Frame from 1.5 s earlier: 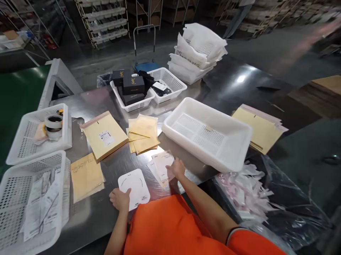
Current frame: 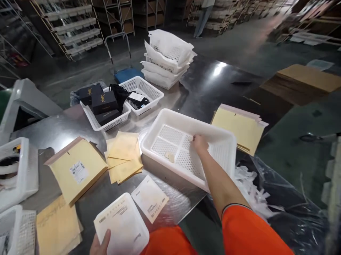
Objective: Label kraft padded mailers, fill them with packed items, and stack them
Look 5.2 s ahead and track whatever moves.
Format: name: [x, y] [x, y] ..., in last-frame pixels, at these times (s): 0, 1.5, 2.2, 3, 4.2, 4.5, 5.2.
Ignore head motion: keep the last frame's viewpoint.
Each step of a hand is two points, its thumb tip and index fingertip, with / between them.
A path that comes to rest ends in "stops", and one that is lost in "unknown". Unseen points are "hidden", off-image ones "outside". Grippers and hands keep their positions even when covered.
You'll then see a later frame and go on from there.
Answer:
small kraft envelope: [58, 227] [58, 227] [55, 225] outside [106, 222] [106, 214] [102, 235]
white rounded flat packet: [122, 228] [119, 208] [132, 213] [134, 218] [130, 218] [129, 227] hidden
white printed sachet: [118, 224] [114, 211] [128, 214] [131, 222] [127, 222] hidden hidden
left hand: [108, 226]/[106, 224] [115, 226]/[123, 231] outside/[58, 253] [116, 228]/[123, 231] [123, 232]/[122, 217] [113, 229]/[117, 225] [125, 245]/[130, 247]
right hand: [190, 138]/[193, 139] [117, 237]/[123, 217] [135, 234]/[136, 222] [141, 244]/[141, 235] [137, 235]/[137, 230] [137, 244]/[134, 237] [130, 236]/[118, 218]

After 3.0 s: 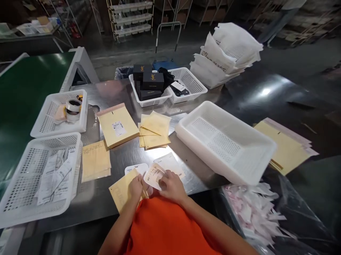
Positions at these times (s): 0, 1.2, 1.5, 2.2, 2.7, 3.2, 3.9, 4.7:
small kraft envelope: [125, 190] [129, 171] [132, 165] [131, 174] [143, 193] [146, 191] [138, 181] [155, 128]
white rounded flat packet: [155, 176] [149, 176] [149, 180] hidden hidden hidden hidden hidden
white rounded flat packet: [137, 172] [137, 172] [137, 172] [137, 172] [137, 172] [137, 172] [137, 172] [139, 180]
left hand: [141, 175]/[143, 181] [143, 181]/[143, 173] [139, 174]/[142, 174] [154, 182]/[157, 185] [148, 172]/[151, 178] [153, 176]/[156, 180] [122, 174]/[126, 175] [137, 183]/[128, 184]
right hand: [162, 190]/[162, 185] [158, 184]/[157, 183] [156, 190]/[154, 185] [155, 181]/[150, 166] [158, 186]/[148, 165] [159, 181]/[161, 183] [171, 170]/[168, 161] [167, 162]/[172, 152]

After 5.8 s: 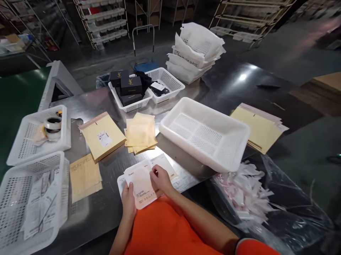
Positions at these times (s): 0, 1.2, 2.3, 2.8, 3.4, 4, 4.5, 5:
small kraft envelope: [85, 177] [85, 177] [85, 177] [85, 177] [83, 175] [114, 183] [117, 181] [120, 179]
white rounded flat packet: [140, 184] [134, 187] [137, 184] [132, 176] [147, 176] [142, 181] [140, 187] [142, 182]
white printed sachet: [143, 186] [138, 190] [134, 191] [130, 180] [144, 176] [139, 181] hidden hidden
small tan packet: hidden [189, 138] [137, 180] [135, 178] [148, 176] hidden hidden hidden
left hand: [132, 181]/[132, 178] [124, 185]/[124, 184] [124, 186]/[127, 188] [130, 184]/[133, 192] [84, 190]/[89, 187] [130, 184]/[132, 183] unknown
right hand: [151, 173]/[152, 176] [187, 137]/[189, 137] [140, 178]/[143, 174] [133, 193]/[137, 179] [150, 187]/[151, 180] [146, 192]/[147, 186] [148, 191]/[146, 190] [141, 188]/[138, 179]

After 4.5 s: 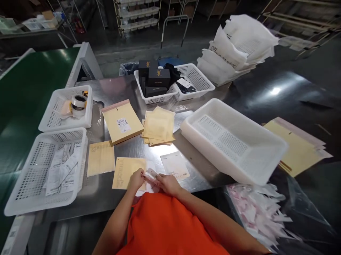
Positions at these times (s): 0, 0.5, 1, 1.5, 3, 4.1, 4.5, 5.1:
small kraft envelope: [131, 166] [135, 164] [135, 184] [141, 194] [156, 134] stops
white rounded flat packet: [144, 189] [144, 189] [144, 189] [144, 189] hidden [156, 171] [153, 174] [151, 171]
white printed sachet: [175, 166] [175, 166] [175, 166] [175, 166] [175, 166] [158, 173] [157, 176] [155, 172]
right hand: [160, 183]/[158, 181] [154, 178]/[153, 170] [157, 190]/[143, 175] [167, 189]/[157, 174] [174, 136]/[182, 128] [173, 164]/[173, 166] [203, 142]/[199, 142] [214, 132]/[212, 133]

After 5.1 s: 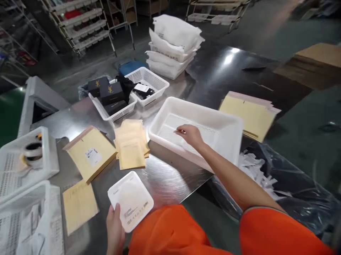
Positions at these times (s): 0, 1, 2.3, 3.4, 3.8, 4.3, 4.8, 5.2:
small kraft envelope: [80, 205] [80, 205] [79, 203] [116, 217] [114, 210] [121, 223] [124, 217] [126, 215]
white rounded flat packet: [131, 200] [128, 202] [146, 193] [139, 201] hidden hidden hidden hidden
white printed sachet: [133, 203] [127, 204] [147, 194] hidden hidden hidden hidden hidden
small tan packet: [178, 132] [132, 201] [153, 197] hidden hidden hidden hidden hidden
right hand: [176, 133]/[176, 134] [135, 210]/[137, 206] [154, 209]/[154, 198] [148, 205]/[146, 203] [141, 210]/[139, 204] [151, 223]/[124, 204] [145, 205]/[135, 188] [138, 203]/[141, 199]

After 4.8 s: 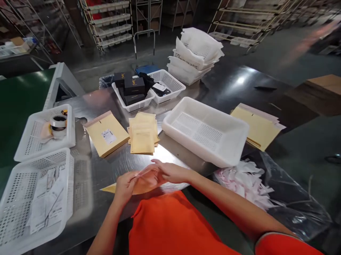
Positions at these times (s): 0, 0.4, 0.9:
small kraft envelope: [137, 183] [141, 181] [147, 184]
left hand: [139, 176]/[144, 176] [136, 177]/[139, 181] [130, 180]/[137, 179]
right hand: [157, 176]/[148, 163] [151, 174]/[152, 173] [145, 172]/[144, 173]

